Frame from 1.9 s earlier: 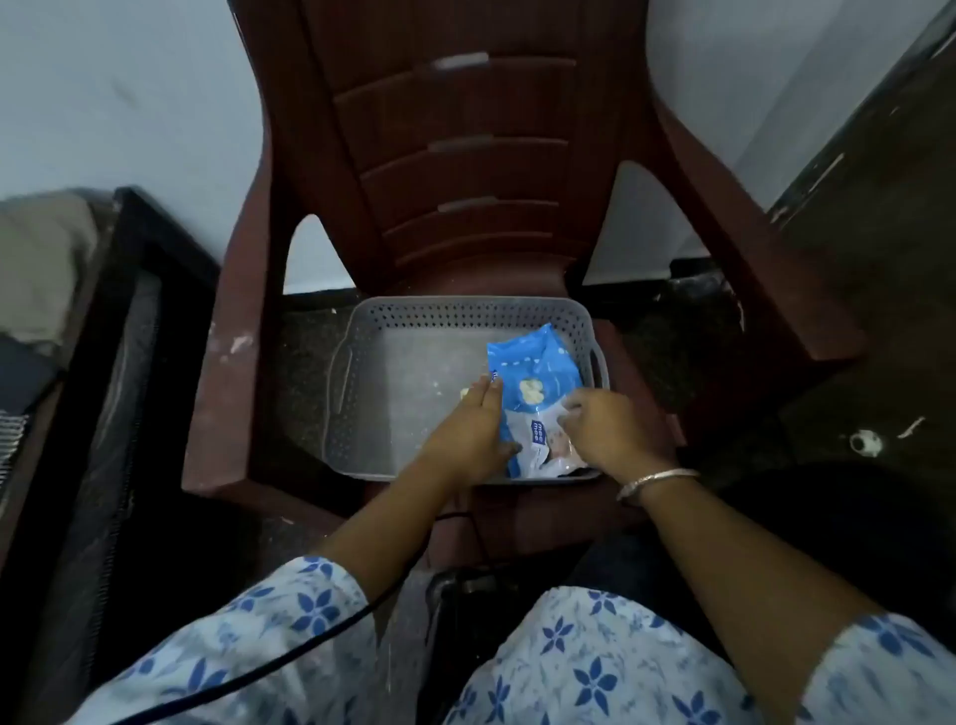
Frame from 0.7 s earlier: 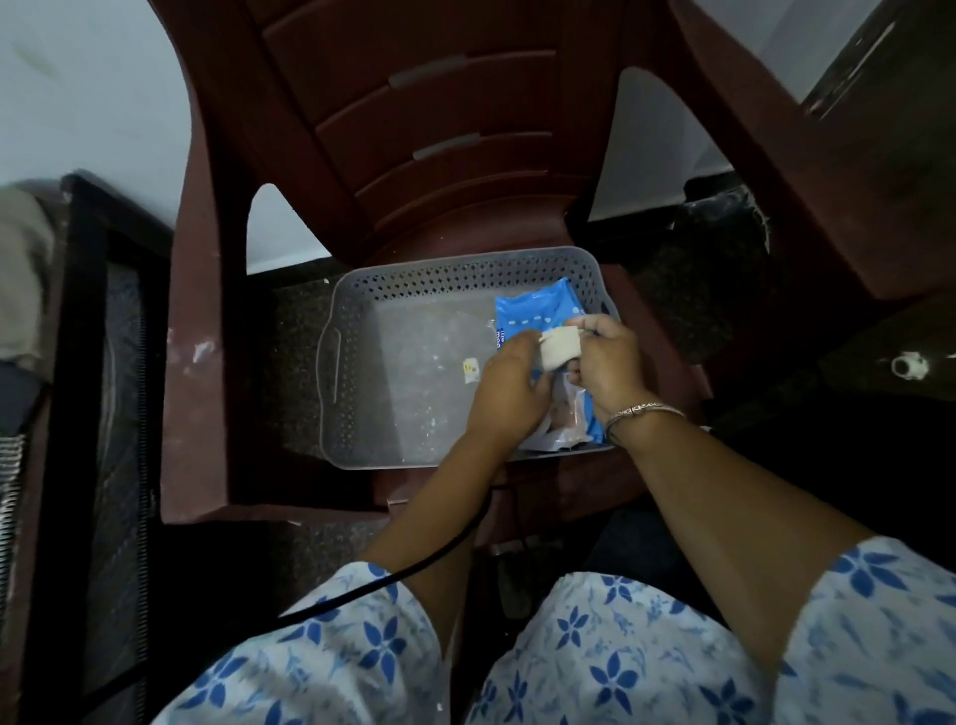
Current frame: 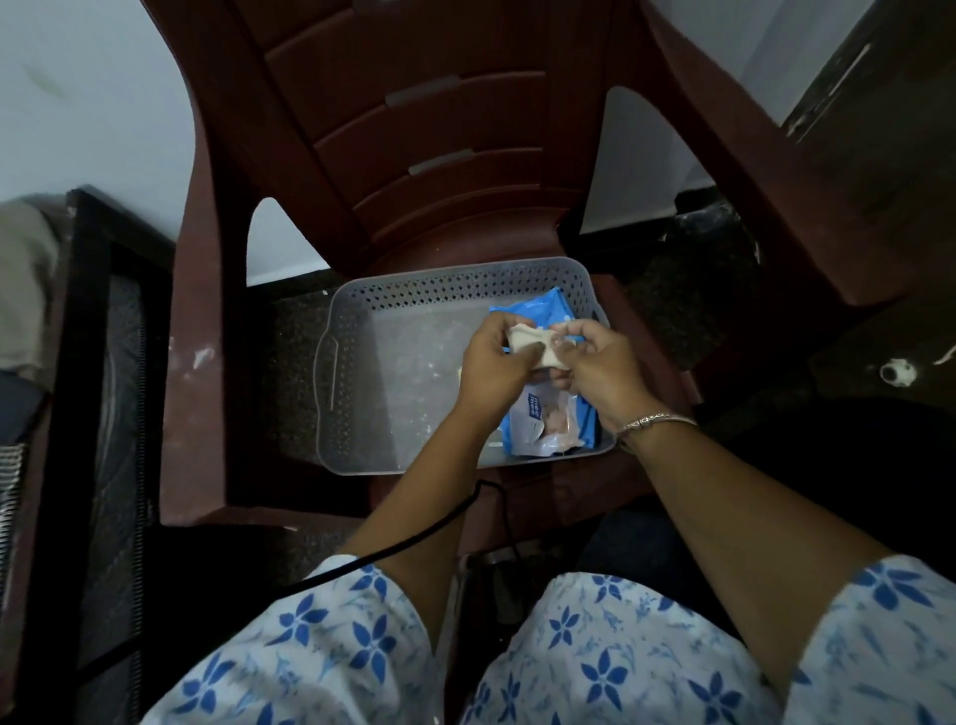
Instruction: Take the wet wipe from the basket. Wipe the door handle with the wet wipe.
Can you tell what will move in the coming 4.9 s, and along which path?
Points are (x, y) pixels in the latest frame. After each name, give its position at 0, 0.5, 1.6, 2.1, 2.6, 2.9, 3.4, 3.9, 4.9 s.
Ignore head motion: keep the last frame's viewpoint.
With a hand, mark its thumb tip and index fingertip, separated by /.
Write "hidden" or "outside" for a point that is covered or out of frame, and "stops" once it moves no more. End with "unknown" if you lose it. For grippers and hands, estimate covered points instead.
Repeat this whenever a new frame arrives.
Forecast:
white wet wipe: (535, 345) (580, 335) hidden hidden hidden hidden hidden hidden hidden
left hand: (532, 348)/(533, 331) (571, 329)/(559, 328) unknown
right hand: (556, 341)/(550, 334) (591, 343)/(575, 318) unknown

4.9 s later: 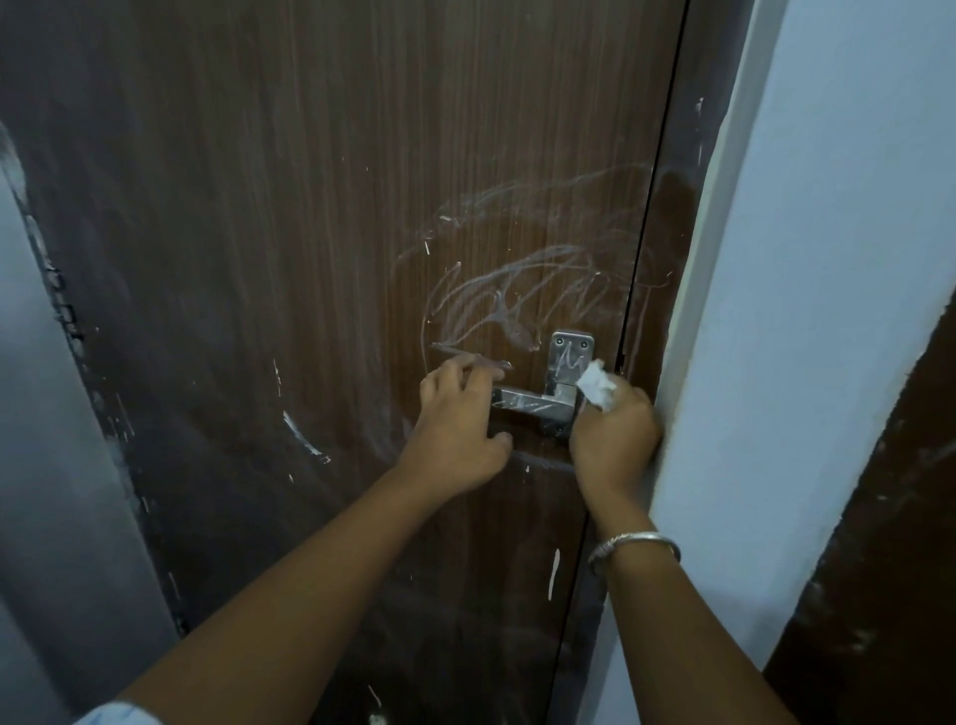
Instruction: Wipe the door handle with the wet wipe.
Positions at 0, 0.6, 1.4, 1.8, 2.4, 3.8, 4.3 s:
white wet wipe: (596, 386) (591, 440) (561, 453) (548, 454) (523, 428) (525, 408) (528, 417)
left hand: (509, 432)/(504, 367) (490, 436)/(485, 362) (469, 454)/(459, 372) (523, 458)/(517, 441) (538, 431)/(530, 420) (534, 429)/(536, 410) (496, 439)/(526, 427)
right hand: (603, 401)/(598, 379) (584, 447)/(588, 431) (541, 435)/(548, 438) (527, 459)/(536, 443) (556, 470)/(571, 435) (591, 429)/(587, 388) (582, 430)/(585, 385)

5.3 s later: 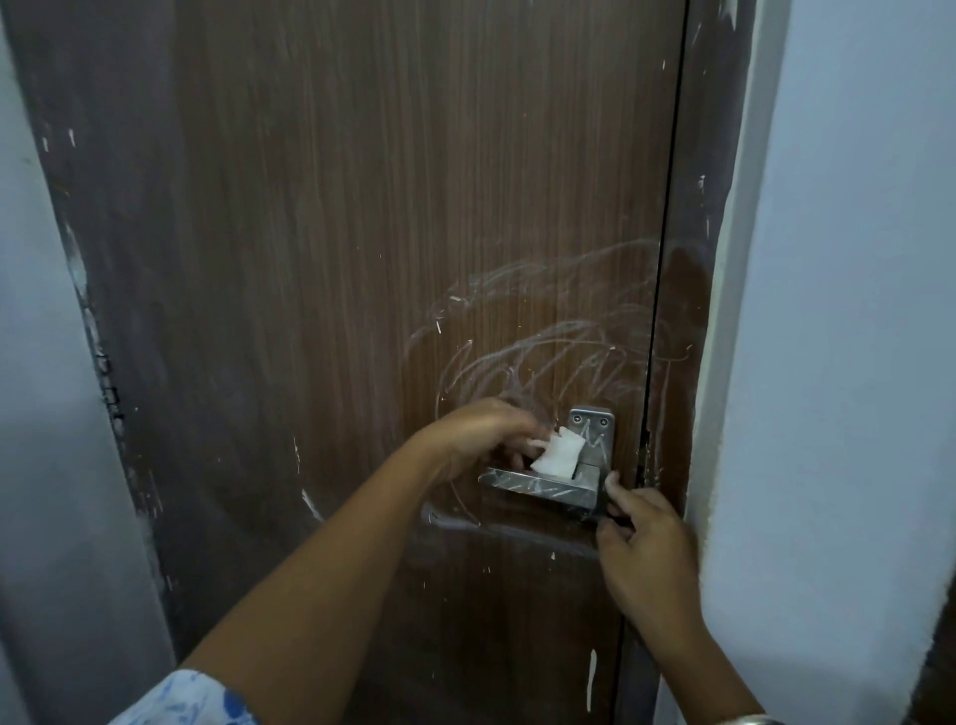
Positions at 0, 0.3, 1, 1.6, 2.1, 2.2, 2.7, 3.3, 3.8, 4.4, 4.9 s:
white wet wipe: (559, 454) (572, 439) (555, 403) (619, 418) (572, 422) (592, 422) (603, 417) (613, 428) (566, 426) (545, 442) (547, 447)
left hand: (543, 425)/(552, 444) (574, 452)/(560, 439) (559, 408)/(566, 401) (478, 437)/(505, 422) (481, 472)/(498, 446) (485, 473)/(498, 445) (480, 483)/(497, 441) (482, 501)/(492, 435) (498, 503)/(485, 424) (498, 507)/(486, 428) (494, 515)/(472, 431)
right hand: (604, 517)/(607, 466) (603, 516)/(607, 464) (614, 482)/(617, 429) (626, 428)/(621, 383) (583, 432)/(579, 412) (597, 428)/(598, 411) (615, 432)/(613, 426) (620, 449)/(620, 434) (585, 447)/(575, 434) (572, 449)/(548, 433) (572, 452)/(550, 428)

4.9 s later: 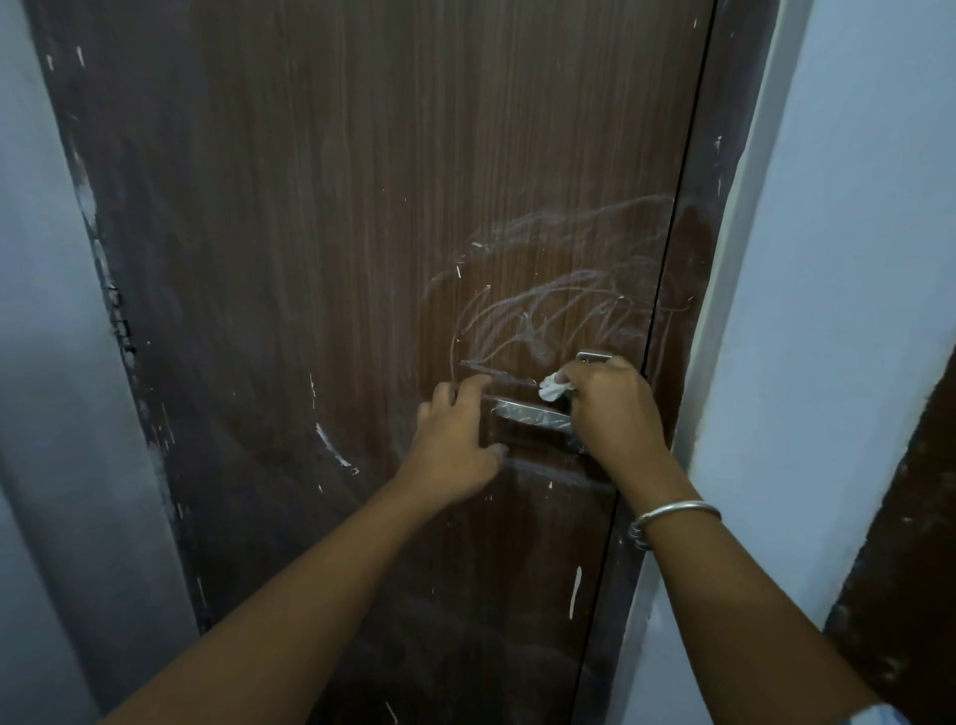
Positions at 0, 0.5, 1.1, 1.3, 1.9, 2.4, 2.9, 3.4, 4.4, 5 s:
white wet wipe: (554, 386) (561, 388) (619, 385) (608, 395) (615, 411) (556, 419) (561, 401) (565, 452) (605, 432) (575, 448)
left hand: (505, 442)/(488, 368) (501, 438)/(484, 368) (510, 444)/(495, 372) (512, 445)/(498, 376) (500, 454)/(494, 388) (484, 458)/(475, 393) (475, 464)/(466, 394) (484, 476)/(471, 403) (513, 487)/(500, 417) (507, 480)/(495, 407)
right hand: (577, 391)/(558, 369) (583, 383)/(587, 361) (624, 386)/(628, 375) (614, 400)/(611, 383) (612, 416)/(619, 399) (536, 434)/(551, 427) (548, 423)/(566, 422) (557, 447)/(568, 451) (591, 437)/(608, 443) (568, 446)/(586, 448)

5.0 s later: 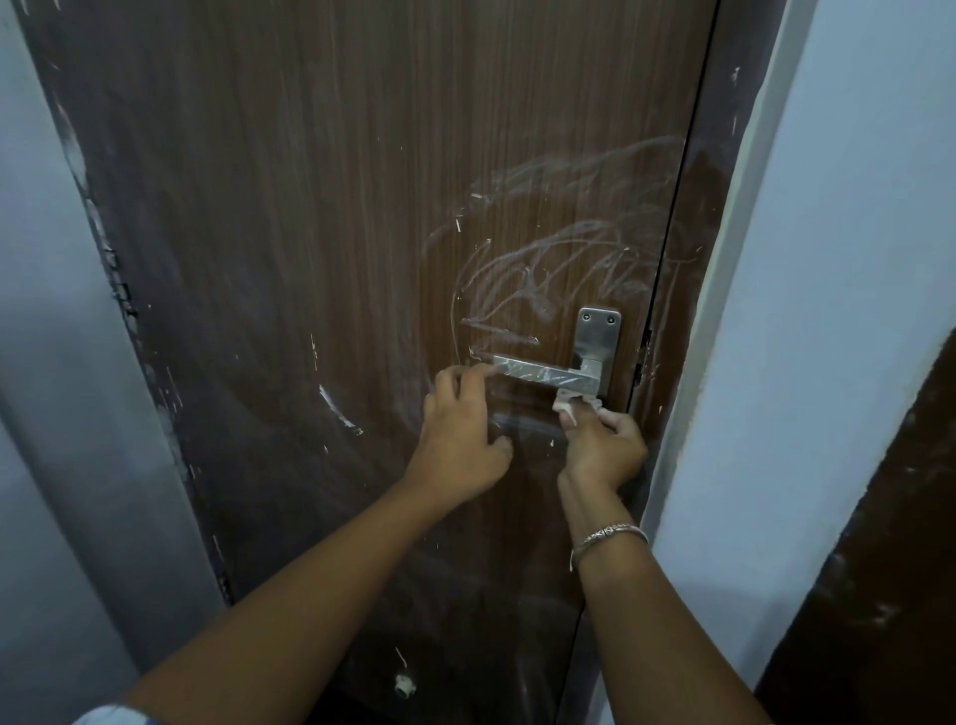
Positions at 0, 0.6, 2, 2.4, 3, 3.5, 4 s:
white wet wipe: (577, 405) (594, 421) (590, 364) (596, 373) (606, 375) (605, 400) (583, 408)
right hand: (570, 403)/(588, 405) (588, 426)/(605, 424) (612, 373)/(576, 363) (621, 382)/(584, 356) (593, 371)/(595, 364) (611, 399)/(610, 379) (576, 406)/(603, 395)

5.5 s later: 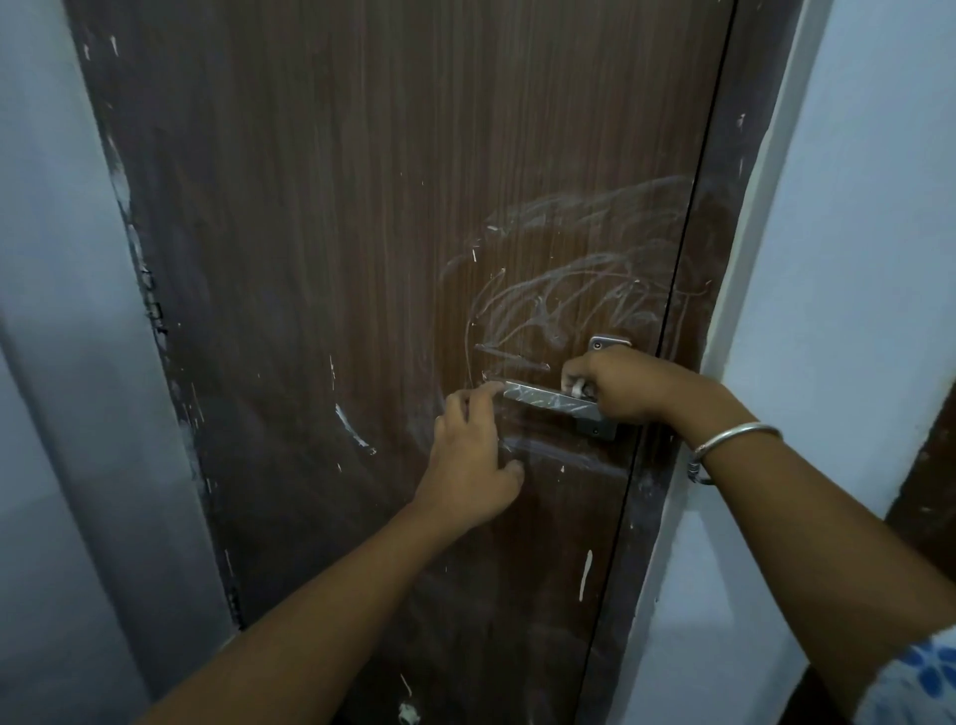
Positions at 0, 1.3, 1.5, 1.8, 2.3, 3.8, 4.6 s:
white wet wipe: (578, 387) (585, 388) (605, 392) (618, 400) (607, 403) (511, 385) (509, 380)
left hand: (521, 460)/(505, 379) (518, 459)/(502, 380) (518, 462)/(503, 382) (521, 461)/(505, 383) (518, 461)/(499, 374) (489, 464)/(464, 382) (452, 449)/(444, 383)
right hand: (602, 397)/(564, 398) (611, 387)/(571, 366) (622, 403)/(599, 379) (626, 411)/(621, 396) (625, 416)/(608, 396) (526, 378)/(519, 378) (476, 398)/(483, 402)

